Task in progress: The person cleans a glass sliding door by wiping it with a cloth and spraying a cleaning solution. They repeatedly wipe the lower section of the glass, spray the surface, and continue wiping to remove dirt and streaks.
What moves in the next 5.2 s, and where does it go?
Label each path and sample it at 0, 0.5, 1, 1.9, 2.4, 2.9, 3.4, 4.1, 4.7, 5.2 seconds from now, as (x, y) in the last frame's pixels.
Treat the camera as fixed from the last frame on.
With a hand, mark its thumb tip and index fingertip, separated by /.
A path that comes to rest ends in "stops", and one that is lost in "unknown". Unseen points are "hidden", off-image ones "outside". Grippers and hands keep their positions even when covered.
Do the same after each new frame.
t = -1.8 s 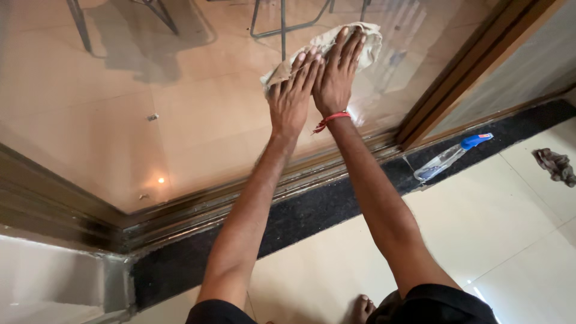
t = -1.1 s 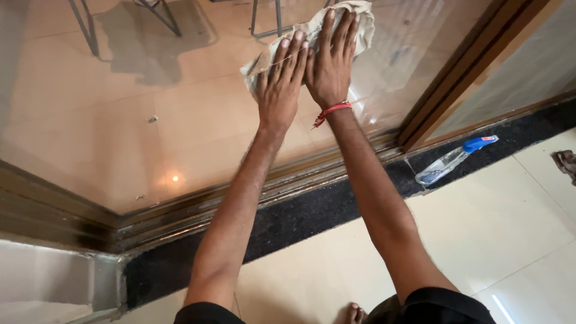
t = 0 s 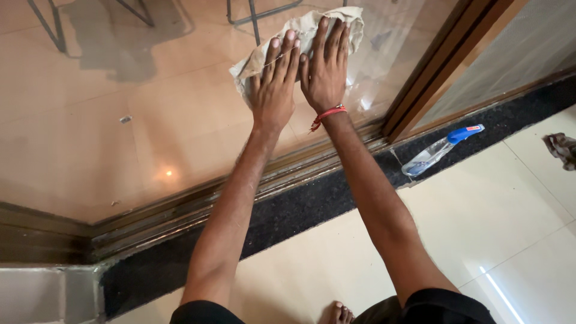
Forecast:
off-white wiping cloth: (297, 50) (305, 64) (310, 66) (304, 35) (281, 31) (252, 35) (220, 21) (194, 47) (226, 69) (234, 61)
left hand: (279, 77)/(296, 43) (294, 85)/(305, 56) (299, 84)/(311, 59) (295, 51)/(309, 19) (270, 49)/(278, 18) (240, 54)/(243, 18) (211, 40)/(202, 2) (187, 77)/(173, 48) (224, 97)/(218, 74) (234, 93)/(228, 68)
right hand: (304, 52)/(328, 20) (313, 63)/(336, 36) (317, 64)/(339, 39) (315, 37)/(338, 7) (288, 38)/(304, 1) (258, 49)/(278, 12) (228, 34)/outside (202, 65)/(209, 25) (227, 86)/(229, 56) (241, 78)/(243, 46)

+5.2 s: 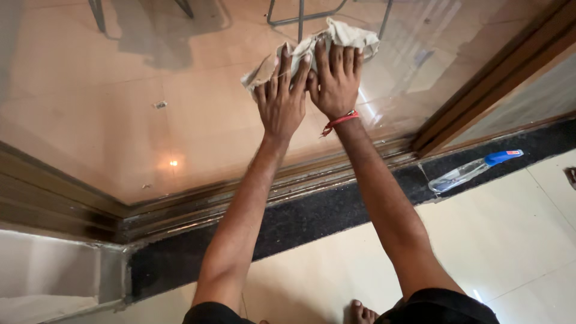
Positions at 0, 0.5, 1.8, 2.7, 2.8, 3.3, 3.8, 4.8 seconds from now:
off-white wiping cloth: (311, 53) (320, 40) (367, 53) (370, 62) (370, 64) (370, 65) (373, 66) (401, 50)
left hand: (303, 84)/(306, 59) (315, 65)/(320, 39) (358, 78)/(368, 53) (359, 88)/(370, 66) (356, 90)/(370, 66) (357, 93)/(370, 70) (361, 94)/(374, 71) (388, 79)/(403, 51)
right hand: (312, 69)/(322, 39) (326, 55)/(341, 23) (373, 68)/(390, 40) (369, 79)/(390, 51) (368, 79)/(389, 53) (369, 82)/(386, 56) (373, 82)/(389, 55) (402, 66)/(429, 39)

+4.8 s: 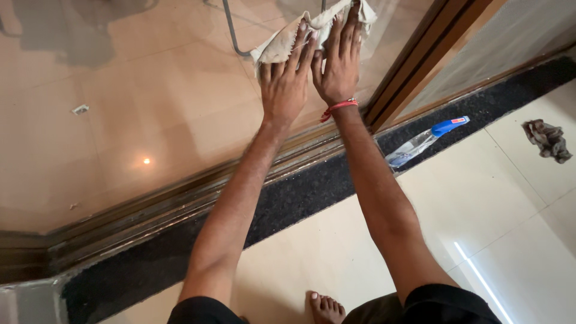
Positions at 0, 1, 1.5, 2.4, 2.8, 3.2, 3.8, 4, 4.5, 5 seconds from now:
off-white wiping cloth: (312, 32) (341, 32) (345, 37) (331, 27) (337, 28) (340, 33) (338, 53) (338, 62) (351, 78) (353, 114)
left hand: (304, 68)/(311, 35) (326, 64)/(343, 34) (329, 65)/(344, 38) (317, 61)/(330, 33) (321, 65)/(333, 35) (319, 73)/(334, 39) (331, 81)/(348, 57) (333, 90)/(348, 64) (339, 103)/(357, 75) (346, 117)/(358, 100)
right hand: (320, 50)/(341, 17) (347, 51)/(372, 19) (347, 52)/(372, 25) (331, 42)/(358, 15) (329, 51)/(360, 19) (340, 49)/(368, 13) (350, 57)/(362, 37) (348, 62)/(357, 54) (352, 87)/(350, 76) (398, 103)/(402, 98)

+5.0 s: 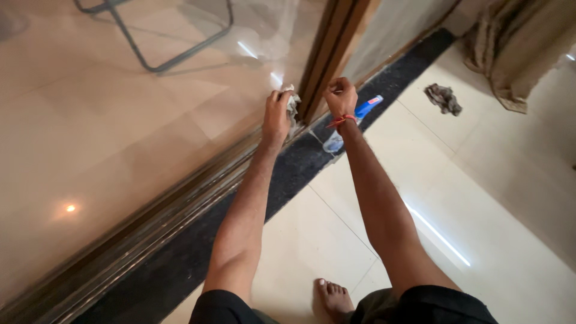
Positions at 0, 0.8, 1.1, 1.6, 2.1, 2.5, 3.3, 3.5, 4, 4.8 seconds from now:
off-white wiping cloth: (291, 104) (287, 118) (280, 124) (275, 127) (263, 118) (251, 119) (244, 119) (252, 120) (244, 120) (240, 123)
clear spray bottle with blue trigger head: (349, 126) (340, 130) (336, 131) (316, 132) (307, 104) (289, 98) (294, 101) (295, 98) (293, 94) (292, 94)
left hand: (285, 109)/(293, 91) (284, 124)/(288, 105) (277, 125)/(282, 106) (275, 120)/(277, 101) (260, 105)/(249, 95) (249, 103)/(237, 97) (238, 101)/(228, 100) (244, 99)/(235, 99) (240, 100)/(229, 101) (235, 104)/(225, 104)
right hand: (328, 87)/(331, 82) (340, 112)/(366, 100) (339, 117)/(350, 110) (321, 104)/(329, 94) (297, 75)/(310, 62) (276, 57)/(282, 48) (282, 58)/(289, 51) (284, 57)/(288, 54) (279, 53)/(283, 44) (276, 52)/(281, 51)

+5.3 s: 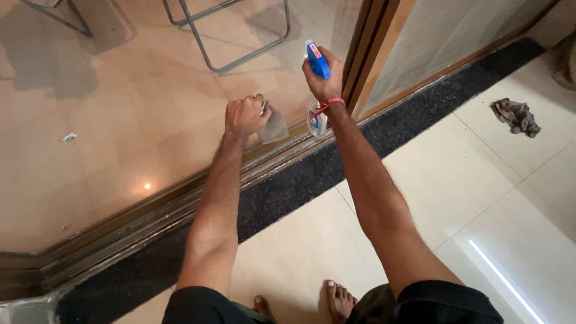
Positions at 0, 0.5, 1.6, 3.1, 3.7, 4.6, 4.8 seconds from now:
off-white wiping cloth: (271, 123) (264, 120) (245, 119) (231, 123) (221, 128) (244, 127) (248, 126)
clear spray bottle with blue trigger head: (318, 97) (311, 96) (296, 94) (273, 102) (268, 100) (295, 97) (299, 97)
left hand: (268, 105)/(258, 104) (260, 101)/(251, 103) (238, 100)/(228, 103) (220, 105)/(212, 109) (209, 106)/(201, 112) (235, 105)/(227, 111) (240, 106)/(232, 110)
right hand: (307, 59)/(313, 53) (297, 60)/(303, 61) (277, 61)/(284, 60) (247, 74)/(250, 68) (243, 72)/(246, 68) (275, 64)/(282, 64) (281, 64)/(287, 64)

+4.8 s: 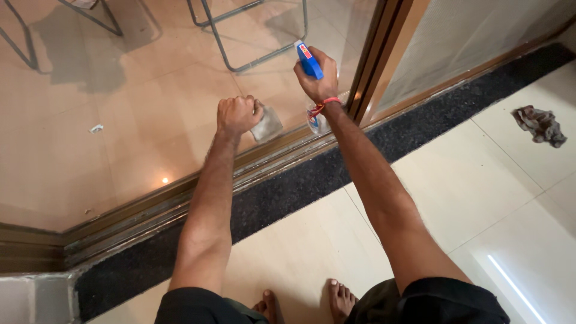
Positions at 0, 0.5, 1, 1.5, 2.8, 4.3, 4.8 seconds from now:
off-white wiping cloth: (265, 122) (269, 122) (273, 121) (287, 118) (305, 119) (279, 121) (262, 121)
clear spray bottle with blue trigger head: (315, 95) (321, 93) (330, 94) (341, 95) (355, 100) (319, 100) (296, 105)
left hand: (257, 102)/(249, 106) (262, 103)/(255, 106) (268, 100)/(261, 105) (282, 98)/(274, 101) (303, 99)/(296, 99) (273, 101)/(266, 104) (254, 102)/(246, 106)
right hand: (299, 61)/(305, 61) (308, 57)/(313, 57) (323, 55)/(328, 50) (339, 54)/(344, 53) (357, 60)/(366, 52) (304, 67)/(308, 65) (276, 74)/(282, 77)

